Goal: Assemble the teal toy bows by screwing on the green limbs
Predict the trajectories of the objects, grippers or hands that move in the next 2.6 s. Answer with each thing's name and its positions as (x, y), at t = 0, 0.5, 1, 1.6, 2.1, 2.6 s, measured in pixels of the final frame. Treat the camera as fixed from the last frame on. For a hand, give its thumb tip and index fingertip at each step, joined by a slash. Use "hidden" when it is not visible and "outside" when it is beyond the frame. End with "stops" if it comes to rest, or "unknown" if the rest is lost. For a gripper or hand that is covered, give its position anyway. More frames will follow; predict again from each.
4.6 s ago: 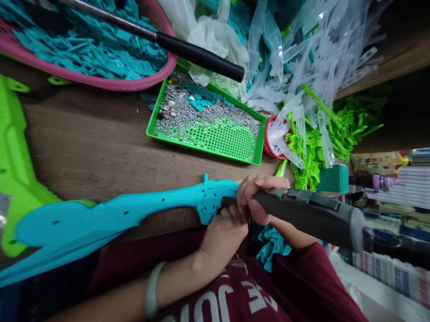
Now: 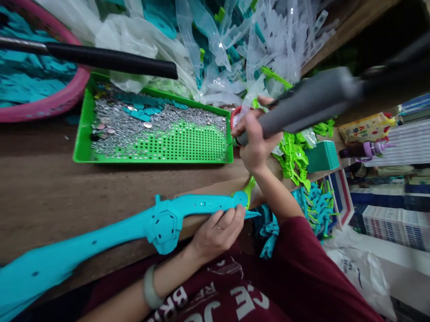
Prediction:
left hand: (239, 221)/(245, 212) (237, 222)/(247, 214) (239, 220)/(246, 210) (237, 218)/(245, 204) (241, 216)/(249, 203) (240, 218)/(249, 205)

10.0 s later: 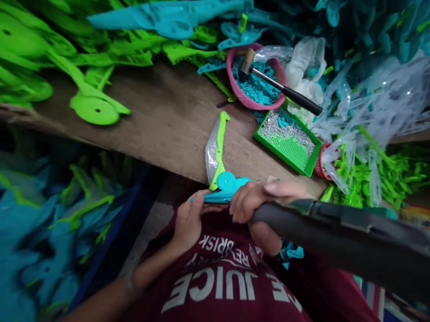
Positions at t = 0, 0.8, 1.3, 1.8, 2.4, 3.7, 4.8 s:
gray electric screwdriver: (339, 237) (270, 277) (336, 133) (426, 161) stops
teal toy bow with green limbs: (259, 195) (269, 198) (276, 202) (274, 205) (270, 197) (262, 191) (269, 195)
left hand: (203, 191)/(213, 193) (206, 195)/(208, 207) (225, 197)/(227, 195) (225, 207)/(222, 204) (187, 181)/(206, 185) (278, 198)/(274, 184) (280, 211)/(281, 191)
right hand: (257, 235)/(251, 166) (187, 230)/(194, 221) (287, 143)/(283, 132) (209, 186)/(204, 180) (277, 203)/(270, 186) (304, 219)/(302, 207) (268, 109)/(261, 110)

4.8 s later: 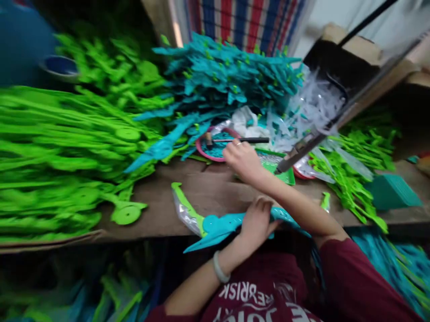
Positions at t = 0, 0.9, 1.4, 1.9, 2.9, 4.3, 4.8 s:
teal toy bow with green limbs: (265, 216) (262, 226) (258, 228) (254, 230) (269, 223) hidden (283, 215)
small mallet with black handle: (236, 140) (205, 192) (222, 218) (249, 209) (338, 207) (265, 192) (265, 192)
left hand: (281, 226)/(273, 207) (268, 229)/(268, 217) unknown
right hand: (226, 160)/(224, 162) (183, 197)/(171, 190) (215, 225)/(195, 219) (254, 217)/(237, 203) (339, 205)/(332, 193) (300, 165)/(299, 169) (306, 158)/(302, 157)

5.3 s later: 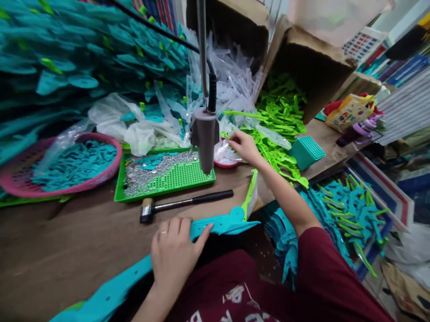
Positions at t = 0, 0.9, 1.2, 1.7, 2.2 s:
teal toy bow with green limbs: (178, 241) (174, 241) (179, 241) (171, 246) (148, 223)
left hand: (208, 224)/(190, 223) (207, 246)/(194, 221) (198, 246)/(195, 223) (185, 248)/(189, 232) (172, 222)/(172, 208)
right hand: (229, 141)/(231, 142) (212, 219)/(213, 220) (212, 220)/(213, 222) (223, 222)/(215, 208) (234, 202)/(230, 190)

